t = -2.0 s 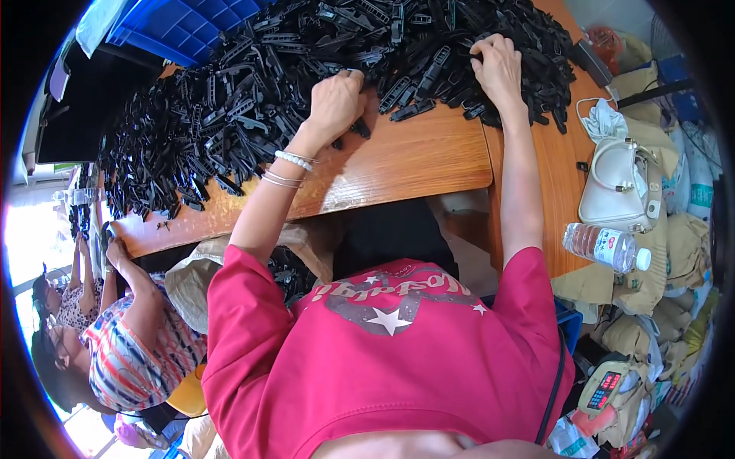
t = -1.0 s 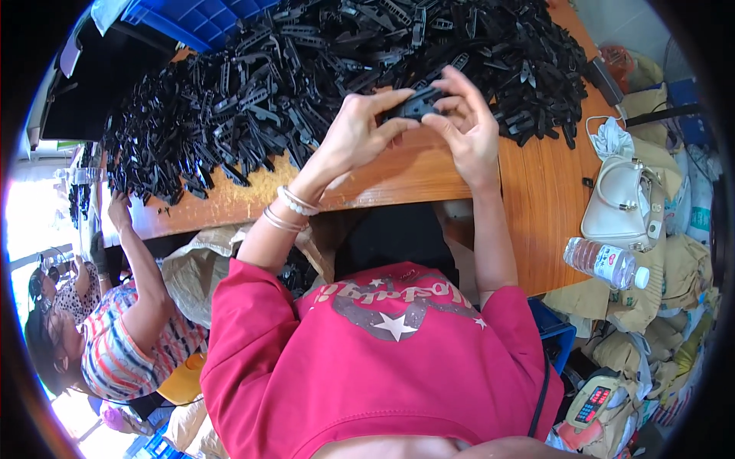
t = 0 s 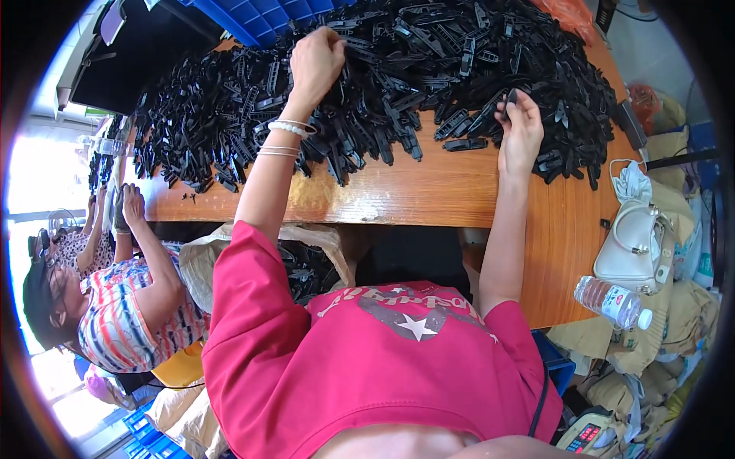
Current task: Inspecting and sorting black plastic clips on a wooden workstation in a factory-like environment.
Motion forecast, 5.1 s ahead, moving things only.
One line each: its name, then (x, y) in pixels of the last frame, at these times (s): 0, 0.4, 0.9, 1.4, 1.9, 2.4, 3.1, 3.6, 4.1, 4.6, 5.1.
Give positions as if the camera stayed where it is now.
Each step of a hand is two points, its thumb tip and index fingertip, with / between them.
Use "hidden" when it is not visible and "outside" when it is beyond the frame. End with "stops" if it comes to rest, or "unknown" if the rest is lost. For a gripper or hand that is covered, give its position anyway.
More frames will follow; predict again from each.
black plastic clip lever: hidden (329, 52) (403, 108) (427, 122) (408, 147) (324, 218) (274, 216) hidden hidden hidden hidden
black plastic clip base: (510, 100) (478, 127) (443, 138) (425, 136) (414, 153) (320, 222) (274, 220) hidden hidden hidden hidden
black plastic clip lever: hidden hidden hidden hidden hidden hidden hidden hidden (365, 123) (418, 110) (427, 129)
left hand: (341, 39)/(336, 36) (350, 62)/(329, 66) (397, 108)/(393, 111) (427, 151)/(427, 120) (406, 150)/(407, 140) (351, 80)/(344, 96) (283, 233)/(266, 225) (348, 146)/(353, 137) (359, 129)/(359, 124) (408, 113)/(421, 116) (429, 153)/(431, 129)
right hand: (509, 104)/(512, 92) (490, 128)/(487, 117) (460, 139)/(458, 120) (445, 143)/(445, 125) (456, 134)/(453, 130) (459, 132)/(457, 126) (477, 152)/(474, 145) (460, 136)/(460, 132) (527, 84)/(523, 72) (440, 144)/(431, 126) (439, 149)/(442, 130)

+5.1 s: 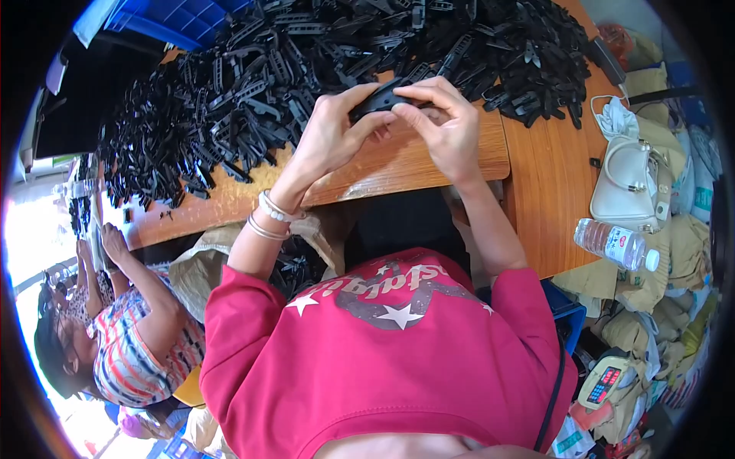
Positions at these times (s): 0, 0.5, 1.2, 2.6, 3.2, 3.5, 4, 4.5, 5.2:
black plastic clip lever: (382, 91) (397, 102) hidden hidden hidden hidden hidden hidden hidden
black plastic clip base: (386, 103) (400, 109) hidden hidden hidden hidden hidden hidden hidden
black plastic clip lever: hidden hidden (286, 51) (393, 83) hidden hidden hidden hidden hidden
black plastic clip base: hidden hidden (496, 19) (396, 90) hidden hidden hidden hidden hidden
black plastic clip lever: hidden hidden hidden hidden hidden (406, 69) (417, 76) (272, 226) hidden
black plastic clip base: hidden hidden hidden hidden (494, 28) (428, 75) (417, 90) (273, 233) hidden
left hand: (390, 115)/(388, 90) (407, 113)/(408, 88) (284, 53)/(290, 68) (373, 87)/(381, 81) (395, 76)/(395, 69) (401, 76)/(397, 78) (411, 107)/(407, 73) (275, 245)/(263, 225) (432, 94)/(421, 87)
right hand: (399, 108)/(399, 88) (419, 106)/(418, 93) (487, 25)/(495, 17) (437, 65)/(432, 60) (489, 31)/(491, 23) (449, 74)/(441, 66) (435, 93)/(438, 70) (429, 87)/(424, 78) (532, 59)/(542, 53)

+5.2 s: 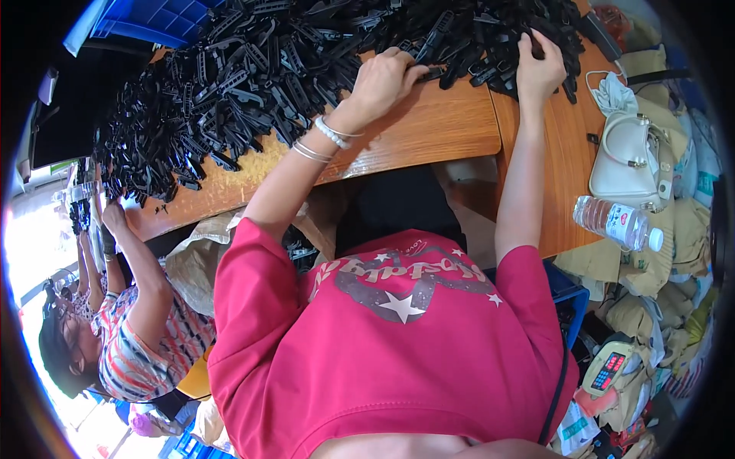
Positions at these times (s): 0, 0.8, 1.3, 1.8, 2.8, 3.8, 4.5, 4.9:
black plastic clip lever: hidden hidden (342, 69) (337, 87) (362, 92) hidden hidden hidden
black plastic clip base: (536, 46) (506, 38) (364, 81) (392, 67) (363, 104) hidden hidden hidden
black plastic clip lever: hidden hidden hidden hidden hidden (230, 71) (327, 57) (332, 78)
black plastic clip base: hidden hidden hidden hidden hidden (474, 86) (333, 69) (335, 89)
left hand: (421, 72)/(409, 66) (306, 51)/(287, 57) (332, 69)/(340, 71) (325, 78)/(337, 80) (358, 116)/(356, 91) (231, 86)/(227, 82) (332, 84)/(334, 60) (334, 103)/(334, 78)
right hand: (524, 35)/(535, 29) (515, 38)/(511, 28) (366, 87)/(363, 66) (394, 65)/(377, 57) (367, 108)/(372, 80) (466, 84)/(476, 70) (352, 77)/(346, 57) (350, 92)/(350, 66)

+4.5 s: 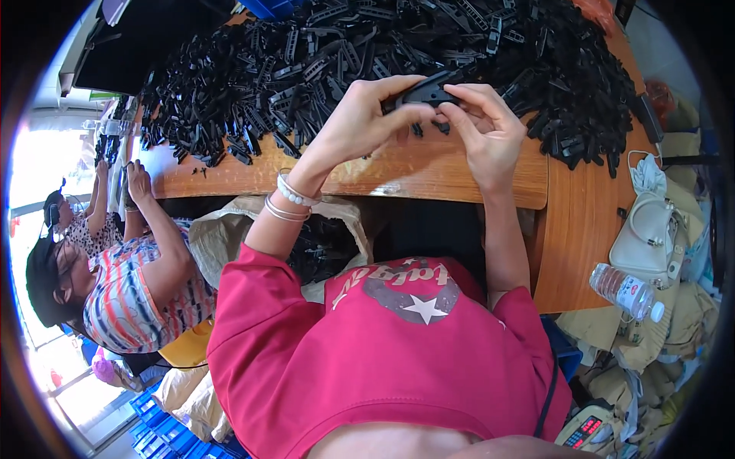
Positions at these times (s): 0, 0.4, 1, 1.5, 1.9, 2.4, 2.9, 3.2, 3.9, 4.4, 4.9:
black plastic clip lever: (427, 83) (426, 103) hidden hidden hidden hidden hidden hidden hidden hidden hidden
black plastic clip base: (430, 95) (426, 114) hidden hidden hidden hidden hidden hidden hidden hidden hidden
black plastic clip lever: hidden hidden hidden hidden (425, 80) (440, 105) hidden hidden hidden hidden hidden
black plastic clip base: hidden hidden (549, 123) (544, 133) (435, 100) (437, 115) hidden hidden hidden hidden hidden
black plastic clip lever: hidden hidden hidden hidden hidden hidden hidden hidden (442, 81) (447, 101) hidden
black plastic clip base: hidden hidden hidden hidden hidden hidden (558, 140) (564, 147) (439, 106) (447, 112) hidden
left hand: (426, 109)/(429, 87) (423, 126)/(426, 103) (296, 212)/(291, 205) (320, 39)/(326, 29) (413, 85)/(417, 75) (433, 130)/(435, 104) (298, 44)/(305, 55) (320, 32)/(306, 41) (435, 78)/(438, 84) (443, 124)/(446, 100) (337, 23)/(340, 47)
right hand: (444, 108)/(445, 89) (438, 120)/(445, 98) (543, 121)/(556, 123) (539, 125)/(542, 124) (460, 108)/(459, 89) (450, 122)/(454, 101) (557, 142)/(564, 135) (558, 136)/(564, 131) (463, 116)/(465, 105) (462, 121)/(464, 96) (535, 135)/(553, 137)

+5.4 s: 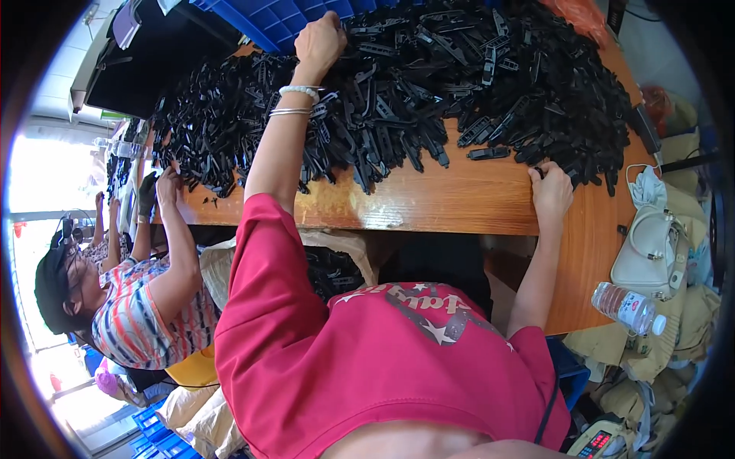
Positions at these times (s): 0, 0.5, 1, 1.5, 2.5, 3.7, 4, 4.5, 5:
black plastic clip lever: hidden (426, 73) (464, 131) (354, 226) hidden hidden hidden hidden hidden
black plastic clip base: (540, 171) (483, 144) (460, 145) (354, 233) hidden hidden hidden hidden hidden
black plastic clip lever: hidden hidden hidden hidden hidden (469, 142) (457, 160) hidden hidden
black plastic clip base: hidden hidden hidden hidden (549, 171) (464, 156) (457, 167) hidden hidden
left hand: (342, 32)/(333, 28) (409, 85)/(412, 80) (455, 158)/(462, 127) (352, 250)/(349, 223) (354, 39)/(342, 40) (451, 162)/(458, 133) (451, 174)/(459, 149) (349, 27)/(355, 39) (350, 22)/(352, 31)
right hand: (537, 170)/(547, 169) (505, 151)/(501, 139) (480, 155)/(487, 133) (480, 166)/(481, 153) (552, 178)/(550, 167) (472, 165)/(484, 133) (464, 170)/(470, 156) (538, 163)/(543, 154) (526, 172)/(538, 162)

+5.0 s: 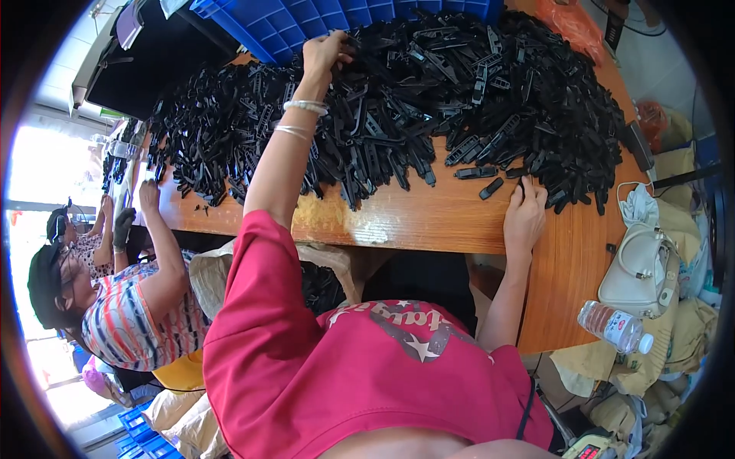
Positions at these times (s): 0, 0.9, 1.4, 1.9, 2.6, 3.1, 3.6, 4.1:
black plastic clip lever: (348, 46) (416, 168) (434, 175) (408, 206) hidden hidden hidden hidden
black plastic clip base: (524, 184) (416, 198) (432, 192) (406, 218) hidden hidden hidden hidden
black plastic clip base: (491, 188) hidden hidden hidden (485, 199) (485, 198) (426, 204) (428, 202)
left hand: (343, 36)/(345, 45) (415, 181)/(421, 164) (419, 185)/(423, 173) (410, 236)/(406, 200) (364, 110)/(369, 102) (396, 110)/(397, 106) (422, 193)/(425, 188) (423, 218)/(431, 195)
right hand: (513, 190)/(526, 180) (436, 201)/(432, 185) (443, 203)/(446, 189) (424, 216)/(429, 198) (486, 205)/(494, 197) (491, 206)/(492, 191) (446, 212)/(442, 198) (440, 210)/(445, 189)

